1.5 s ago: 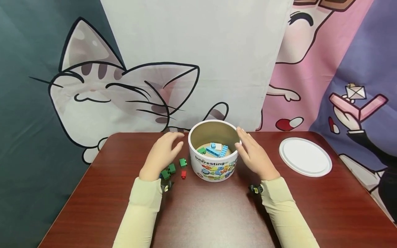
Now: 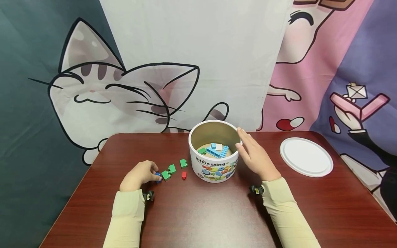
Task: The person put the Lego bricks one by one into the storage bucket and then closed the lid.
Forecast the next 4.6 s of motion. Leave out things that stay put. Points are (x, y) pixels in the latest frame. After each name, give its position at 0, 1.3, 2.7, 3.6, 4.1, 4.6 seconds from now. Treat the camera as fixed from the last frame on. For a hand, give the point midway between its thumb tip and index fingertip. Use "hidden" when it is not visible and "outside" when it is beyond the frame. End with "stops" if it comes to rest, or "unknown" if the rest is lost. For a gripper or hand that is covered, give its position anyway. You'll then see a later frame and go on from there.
dark blue Lego brick: (158, 175) (157, 164) (182, 147) (206, 132) (216, 139) (218, 152)
left hand: (158, 177) (158, 166) (180, 146) (206, 132) (216, 131) (201, 125)

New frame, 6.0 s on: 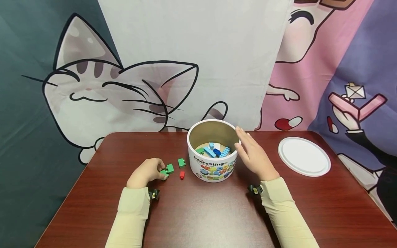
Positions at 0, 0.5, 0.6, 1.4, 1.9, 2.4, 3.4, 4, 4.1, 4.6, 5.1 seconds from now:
green Lego brick: (164, 173) (164, 173) (164, 173) (163, 168) (171, 161) (178, 154) (191, 137) (208, 129) (210, 130) (214, 144) (214, 144)
left hand: (163, 175) (163, 175) (163, 175) (163, 169) (169, 161) (176, 155) (189, 137) (208, 129) (212, 130) (220, 132) (202, 126)

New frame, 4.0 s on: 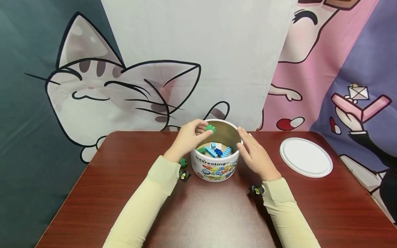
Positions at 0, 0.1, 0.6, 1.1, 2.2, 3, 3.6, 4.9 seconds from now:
green Lego brick: (211, 129) (214, 129) (216, 144) stops
green Lego brick: (172, 168) (172, 168) (172, 168) (172, 168) (172, 168) (171, 167) (172, 166) (179, 152)
left hand: (210, 129) (214, 130) (221, 132) (204, 126) (174, 160) (171, 170) (171, 170) (178, 154)

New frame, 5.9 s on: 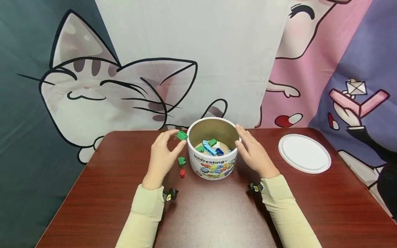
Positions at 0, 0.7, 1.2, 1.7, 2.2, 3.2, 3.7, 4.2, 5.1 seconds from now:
green Lego brick: (182, 136) (207, 129) (216, 136) (219, 151) stops
left hand: (181, 137) (207, 130) (217, 136) (216, 129) (190, 130) (182, 156) (182, 162) (181, 161) (182, 156)

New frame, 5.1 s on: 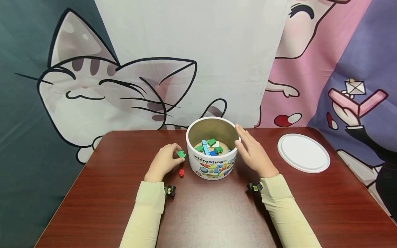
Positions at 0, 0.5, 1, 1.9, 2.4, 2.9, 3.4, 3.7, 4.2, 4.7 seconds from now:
green Lego brick: (181, 154) (180, 147) (179, 140) (202, 132) (214, 133) (224, 148) stops
left hand: (182, 156) (181, 149) (180, 141) (202, 133) (215, 133) (215, 130) (200, 129) (187, 136) (184, 154) (181, 170)

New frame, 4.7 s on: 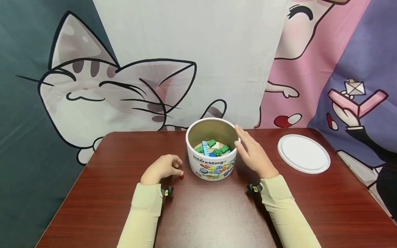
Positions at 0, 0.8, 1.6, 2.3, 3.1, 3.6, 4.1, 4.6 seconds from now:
small red Lego brick: (182, 175) (181, 173) (182, 172) (182, 164) (180, 144) (181, 137) (193, 136) (209, 132)
left hand: (181, 171) (181, 177) (180, 175) (179, 166) (179, 146) (179, 139) (192, 137) (209, 134)

